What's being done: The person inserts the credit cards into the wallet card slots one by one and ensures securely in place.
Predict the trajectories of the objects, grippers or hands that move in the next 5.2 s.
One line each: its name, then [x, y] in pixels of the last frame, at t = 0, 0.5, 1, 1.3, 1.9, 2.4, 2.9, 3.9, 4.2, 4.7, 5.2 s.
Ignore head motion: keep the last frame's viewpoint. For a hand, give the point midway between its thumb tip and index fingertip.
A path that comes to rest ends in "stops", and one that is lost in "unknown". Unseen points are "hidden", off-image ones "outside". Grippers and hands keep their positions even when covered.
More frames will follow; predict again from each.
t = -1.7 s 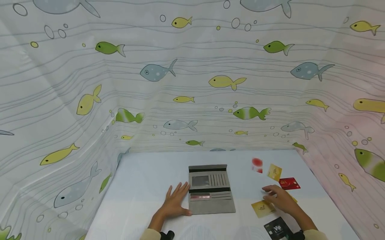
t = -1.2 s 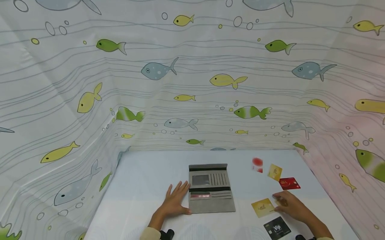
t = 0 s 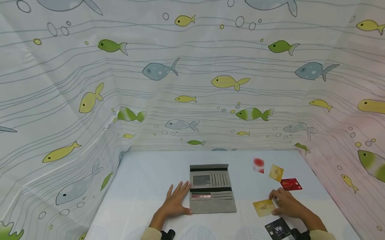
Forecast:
gold card: [264, 207] [266, 206] [266, 202] [263, 198] [247, 192] [226, 189] [208, 190] [201, 190] [201, 190] [202, 192] [202, 193]
right hand: [268, 209] [272, 203] [270, 198] [269, 195] [253, 190] [231, 187] [213, 188] [205, 190] stops

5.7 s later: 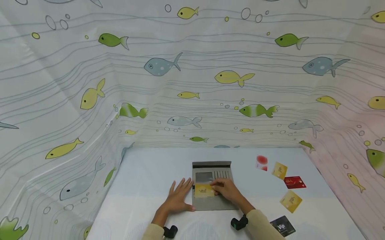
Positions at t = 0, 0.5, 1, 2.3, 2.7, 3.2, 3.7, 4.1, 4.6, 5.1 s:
right hand: [208, 188] [207, 190] [207, 191] [206, 194] [206, 196] [207, 196] [227, 190] [257, 197] [279, 223] [281, 224]

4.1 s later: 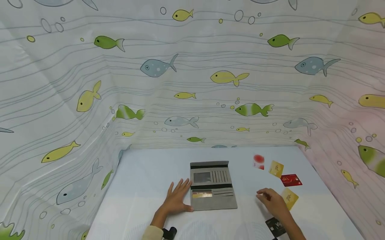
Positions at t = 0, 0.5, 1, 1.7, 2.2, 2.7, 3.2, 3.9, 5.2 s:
black VIP card: [275, 227] [278, 225] [279, 224] [273, 222] [258, 208] [246, 193] [236, 183] [224, 177] [222, 185]
right hand: [255, 195] [276, 221] [279, 222] [274, 215] [263, 203] [251, 191] [241, 183] [230, 179] [224, 182]

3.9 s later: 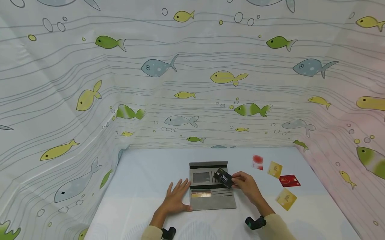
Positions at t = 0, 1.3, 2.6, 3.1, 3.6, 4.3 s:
black VIP card: [224, 177] [221, 185] [221, 188] stops
right hand: [229, 179] [223, 182] [224, 186] [224, 189] stops

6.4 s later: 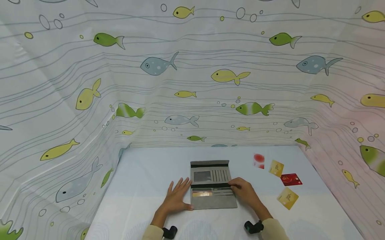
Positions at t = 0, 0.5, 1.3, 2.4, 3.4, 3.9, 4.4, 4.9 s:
gold card: [288, 197] [288, 197] [288, 197] [287, 198] [286, 200] [286, 201] [277, 192] [266, 187]
right hand: [227, 187] [243, 190] [273, 193] [286, 199] [287, 194] [290, 193] [283, 187] [272, 185]

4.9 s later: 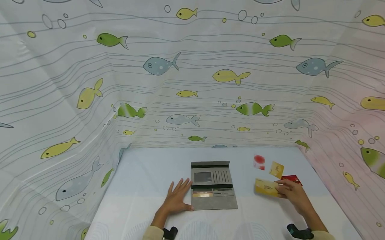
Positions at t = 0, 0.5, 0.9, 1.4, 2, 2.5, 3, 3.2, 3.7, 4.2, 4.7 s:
gold card: [266, 188] [259, 186] [254, 185] [246, 182] [236, 182] [228, 181] [223, 182] [221, 183] [220, 184] [223, 186] [224, 187]
right hand: [273, 186] [265, 185] [260, 182] [253, 180] [241, 179] [234, 180] [229, 182] stops

